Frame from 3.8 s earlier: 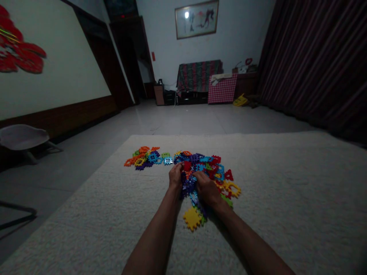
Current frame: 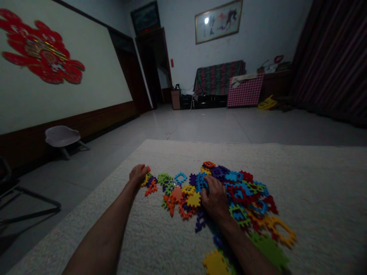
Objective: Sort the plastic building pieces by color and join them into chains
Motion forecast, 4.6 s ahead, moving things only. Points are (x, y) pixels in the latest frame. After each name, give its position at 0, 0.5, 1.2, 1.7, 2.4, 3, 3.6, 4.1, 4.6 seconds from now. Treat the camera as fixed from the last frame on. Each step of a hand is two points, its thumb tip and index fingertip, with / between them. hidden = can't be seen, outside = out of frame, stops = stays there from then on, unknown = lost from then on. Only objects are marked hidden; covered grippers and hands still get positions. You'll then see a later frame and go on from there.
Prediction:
pile of colorful plastic building pieces: (221, 199) (221, 199) (222, 207) (222, 209) (230, 214) (229, 209) (230, 208) (229, 206) (233, 205)
right hand: (206, 188)/(203, 178) (205, 192)/(201, 182) (237, 165)/(230, 165) (215, 164)/(213, 165) outside/(203, 253) (204, 257)/(198, 230) (204, 254)/(200, 227) (205, 249)/(201, 231) (219, 239)/(212, 219)

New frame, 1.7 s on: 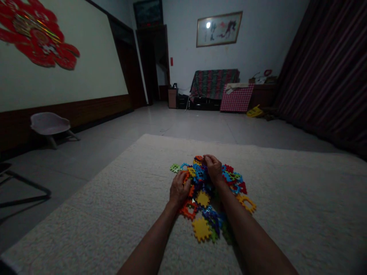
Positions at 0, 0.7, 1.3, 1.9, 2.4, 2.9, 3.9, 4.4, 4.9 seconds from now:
pile of colorful plastic building pieces: (208, 189) (213, 191) (213, 189) (213, 188) (213, 187) (216, 186) (210, 190) (210, 188) (213, 188)
left hand: (188, 180)/(188, 173) (189, 186)/(188, 177) (187, 187)/(187, 180) (189, 189)/(189, 184) (187, 187)/(187, 184) (196, 178)/(195, 178) (177, 178)/(179, 173) (193, 195)/(193, 188) (204, 203)/(203, 193)
right hand: (205, 156)/(204, 157) (198, 234)/(192, 215) (192, 221)/(189, 203) (192, 219)/(191, 201) (193, 216)/(191, 204) (204, 209)/(200, 195) (232, 210)/(233, 197) (212, 238)/(219, 202) (207, 234)/(217, 202)

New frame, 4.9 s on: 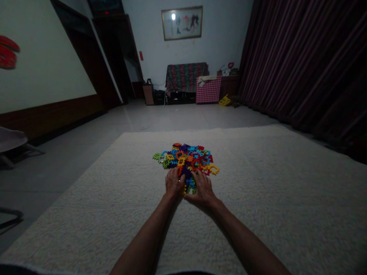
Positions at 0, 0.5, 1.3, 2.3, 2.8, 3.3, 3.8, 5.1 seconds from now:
pile of colorful plastic building pieces: (188, 163) (188, 161) (188, 162) (188, 159) (189, 164) (190, 164) (190, 163) (187, 171)
left hand: (183, 175)/(181, 169) (186, 175)/(183, 166) (187, 173)/(186, 165) (182, 145)/(183, 143) (162, 152)/(160, 151) (171, 146)/(171, 144) (173, 142)/(175, 143) (177, 144)/(179, 142)
right hand: (187, 195)/(191, 172) (188, 191)/(191, 174) (188, 191)/(192, 173) (186, 151)/(186, 144) (204, 146)/(205, 145) (199, 149)/(198, 148) (199, 146)/(198, 146) (179, 144)/(184, 144)

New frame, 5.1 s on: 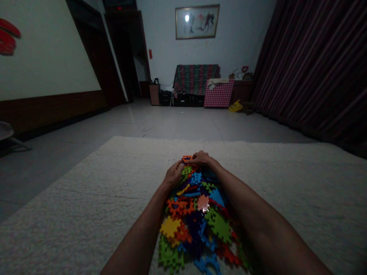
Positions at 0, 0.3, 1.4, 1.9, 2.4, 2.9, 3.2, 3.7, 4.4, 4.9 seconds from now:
pile of colorful plastic building pieces: (197, 212) (198, 213) (201, 205) (204, 200) (207, 195) (208, 194) (207, 194) (209, 197) stops
right hand: (186, 163)/(193, 162) (192, 164)/(194, 164) (212, 269)/(212, 217) (214, 238)/(219, 203) (217, 217)/(220, 192) (235, 199)/(238, 182) (242, 188)/(241, 179) (238, 194)/(235, 183) (239, 185)/(235, 181) (223, 170)/(223, 172)

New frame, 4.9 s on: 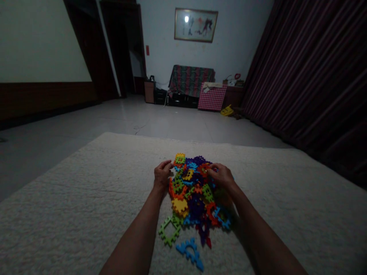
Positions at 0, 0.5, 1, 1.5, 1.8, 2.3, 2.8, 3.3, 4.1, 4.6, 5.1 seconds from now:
orange square plastic piece: (205, 170) (250, 183) (249, 184) (250, 186) (250, 186) (250, 186) (250, 186) (246, 185) (246, 186) (251, 184) (258, 189)
orange square plastic piece: (212, 213) (212, 213) (212, 213) (212, 213) (212, 210) (237, 181) (244, 184) (242, 183) (244, 184) (250, 183) (258, 188)
left hand: (172, 164)/(172, 162) (173, 165)/(172, 162) (174, 166)/(173, 163) (177, 169)/(178, 167) (177, 169)/(178, 167) (177, 169)/(178, 167) (177, 169)/(177, 167) (176, 169)/(177, 167) (177, 169)/(176, 167) (175, 169)/(175, 166) (164, 164)/(162, 158)
right hand: (208, 169)/(208, 171) (253, 183)/(251, 180) (244, 185)/(241, 180) (211, 208)/(216, 205) (210, 214)/(215, 207) (240, 178)/(233, 175) (253, 184)/(252, 176) (237, 185)/(243, 175) (242, 187)/(241, 176) (247, 186)/(246, 177) (235, 183)/(233, 174)

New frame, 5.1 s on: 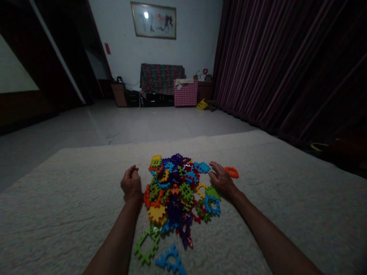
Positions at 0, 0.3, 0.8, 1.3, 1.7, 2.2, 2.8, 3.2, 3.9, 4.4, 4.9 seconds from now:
pile of colorful plastic building pieces: (177, 192) (176, 191) (176, 192) (177, 192) (179, 193) (180, 194) (178, 197) (179, 198) stops
yellow square plastic piece: (157, 159) (157, 159) (157, 159) (157, 159) (157, 159) (157, 159) (157, 159) (157, 159) (156, 158) (160, 156) (189, 162)
left hand: (137, 171)/(135, 165) (140, 172)/(140, 164) (153, 172)/(155, 168) (152, 173)/(156, 172) (151, 172)/(153, 176) (145, 169)/(150, 173) (137, 169)/(138, 164) stops
right hand: (211, 173)/(209, 165) (206, 173)/(205, 165) (200, 177)/(198, 171) (200, 178)/(198, 173) (201, 178)/(198, 176) (200, 170)/(197, 168) (157, 168)/(154, 166) (158, 171)/(157, 174) (156, 161)/(154, 155) (160, 160)/(156, 151) (189, 165)/(187, 158)

